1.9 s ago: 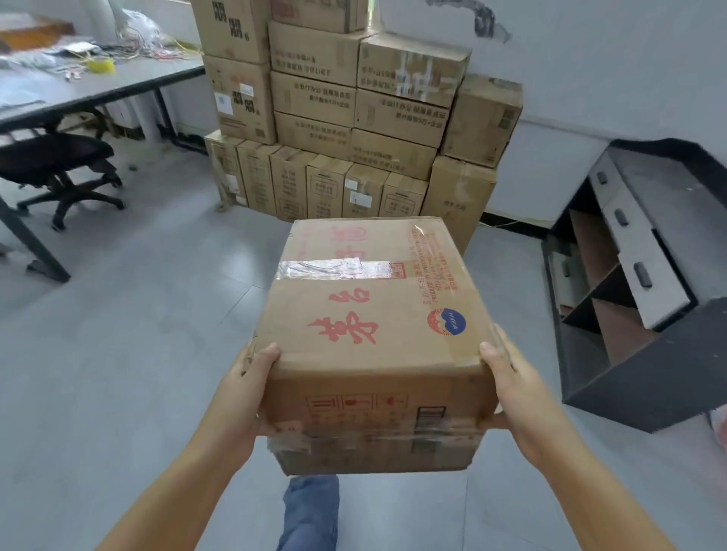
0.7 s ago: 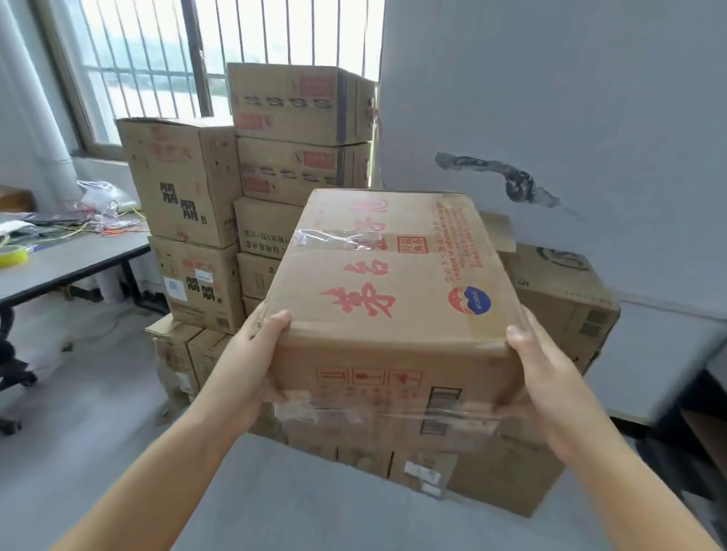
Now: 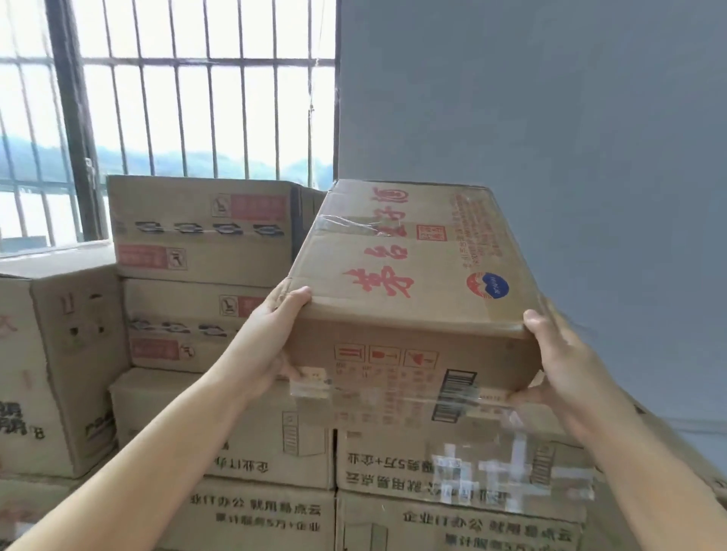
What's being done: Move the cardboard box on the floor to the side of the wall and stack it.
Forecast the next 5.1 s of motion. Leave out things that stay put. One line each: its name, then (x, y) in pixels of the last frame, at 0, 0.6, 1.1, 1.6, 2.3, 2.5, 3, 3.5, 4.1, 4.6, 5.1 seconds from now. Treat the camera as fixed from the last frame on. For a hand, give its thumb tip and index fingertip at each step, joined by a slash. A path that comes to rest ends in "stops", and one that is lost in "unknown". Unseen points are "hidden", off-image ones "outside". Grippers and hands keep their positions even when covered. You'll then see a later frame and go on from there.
cardboard box with red Chinese lettering: (411, 301) (400, 346) (375, 340) (374, 332) (374, 332) (374, 332) hidden hidden hidden hidden hidden
left hand: (306, 289)/(318, 271) (328, 353)/(302, 312) (309, 344)/(290, 311) (304, 383)/(305, 345) outside outside unknown
right hand: (530, 310)/(536, 288) (436, 346)/(446, 326) (418, 338)/(424, 326) (437, 385)/(447, 355) outside unknown

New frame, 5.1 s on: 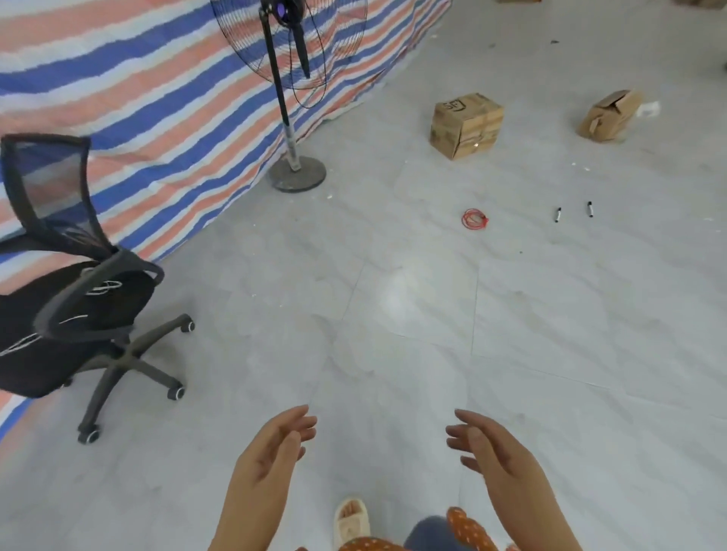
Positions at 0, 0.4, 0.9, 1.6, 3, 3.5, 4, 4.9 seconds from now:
SF Express cardboard box: (467, 125) (467, 125) (467, 125) (467, 125) (467, 125) (467, 125) (468, 122) (458, 47)
left hand: (292, 437)/(312, 414) (341, 274)/(358, 261) (382, 167)/(391, 158) (384, 79)/(392, 73) (432, 28)/(437, 25) (436, 86)/(435, 89) (441, 103)/(440, 108) (434, 28)/(434, 31)
right hand: (466, 435)/(449, 424) (467, 276)/(463, 284) (480, 170)/(470, 165) (453, 93)/(446, 88) (471, 42)/(470, 40) (471, 99)/(471, 104) (465, 119)/(465, 122) (480, 20)/(477, 21)

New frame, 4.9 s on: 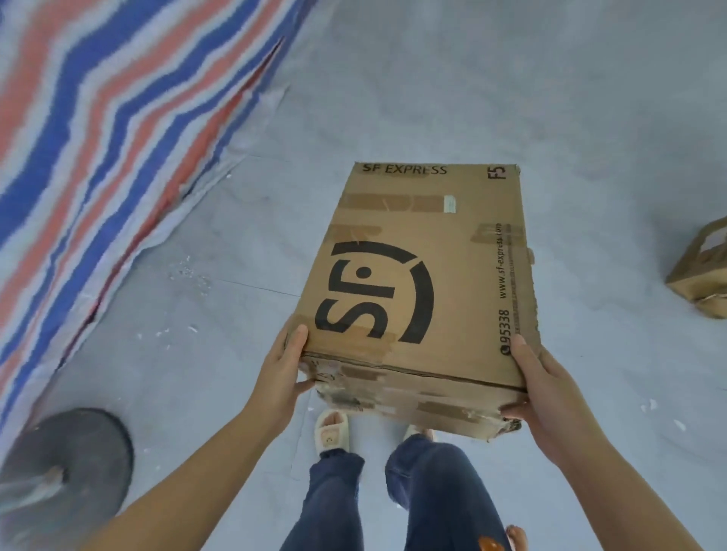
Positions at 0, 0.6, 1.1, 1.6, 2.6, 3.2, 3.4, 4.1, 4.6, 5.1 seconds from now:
SF Express cardboard box: (418, 295) (353, 370) outside outside hidden hidden hidden hidden hidden hidden
left hand: (304, 323)/(310, 309) outside/(266, 536) outside unknown
right hand: (514, 336)/(498, 333) (452, 322)/(432, 333) outside outside unknown

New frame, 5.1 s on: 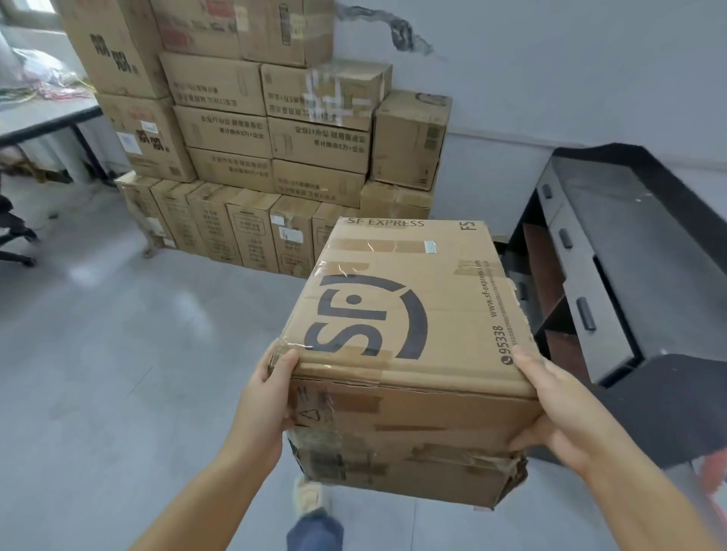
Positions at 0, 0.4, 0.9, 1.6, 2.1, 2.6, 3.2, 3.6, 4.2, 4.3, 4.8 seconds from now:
SF Express cardboard box: (407, 358) (414, 251) (444, 129) (434, 88) (430, 97) (428, 100) (428, 100) (428, 100) hidden hidden hidden
left hand: (296, 349)/(307, 336) (326, 174)/(332, 166) (369, 58)/(374, 51) (387, 9)/(393, 11) (388, 15)/(389, 15) (379, 46)/(379, 45) (367, 136)/(370, 141) (367, 132)/(371, 140) (326, 205)/(331, 206) (298, 232)/(301, 236) (223, 349)/(217, 360)
right hand: (511, 341)/(491, 343) (467, 185)/(453, 191) (479, 56)/(468, 65) (466, 11)/(459, 23) (464, 23)/(456, 31) (448, 54)/(455, 60) (420, 129)/(431, 154) (382, 144)/(393, 172) (263, 221)/(273, 246) (205, 278)/(212, 281) (40, 387)/(21, 404)

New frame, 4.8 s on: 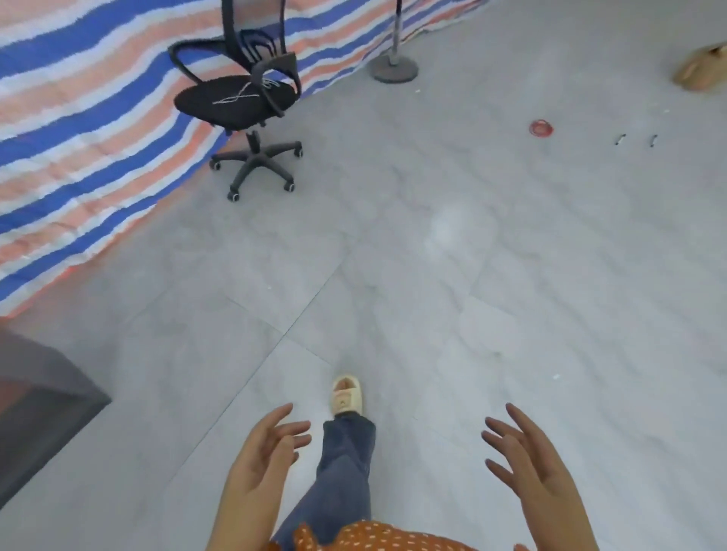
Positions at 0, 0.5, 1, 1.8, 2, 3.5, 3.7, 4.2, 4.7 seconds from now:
left hand: (293, 427)/(299, 405) (368, 195)/(382, 183) (441, 107)/(451, 99) (478, 2)/outside outside outside outside outside outside
right hand: (497, 427)/(501, 403) (501, 206)/(505, 212) (561, 126)/(561, 118) (545, 20)/(547, 10) (549, 16)/(550, 11) outside outside outside outside

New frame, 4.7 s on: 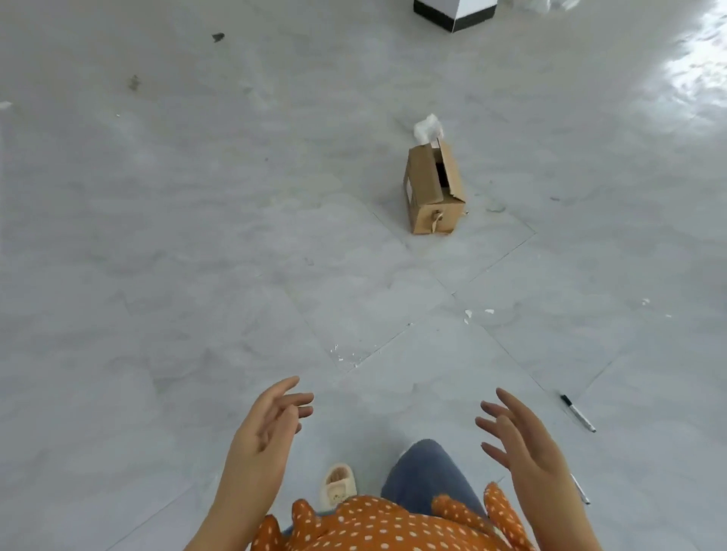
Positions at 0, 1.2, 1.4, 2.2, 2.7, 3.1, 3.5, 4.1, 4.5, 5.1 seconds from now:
narrow plain cardboard box with loose tape: (434, 189) (434, 189) (434, 189) (434, 186) (432, 143) (437, 47) (417, 54) (433, 207) (466, 382) outside
left hand: (291, 402)/(305, 380) (431, 79)/(436, 71) (441, 89)/(438, 92) (426, 200)/(418, 203) (436, 134)/(423, 147) (442, 40)/(433, 40) (451, 46)/(435, 53) (518, 201)/(499, 221) (574, 373)/(563, 405) outside
right hand: (497, 416)/(489, 391) (527, 83)/(522, 82) (511, 97)/(507, 93) (449, 193)/(453, 200) (459, 139)/(456, 142) (477, 29)/(472, 32) (467, 19)/(462, 16) (463, 153)/(440, 163) (463, 303)/(438, 317) outside

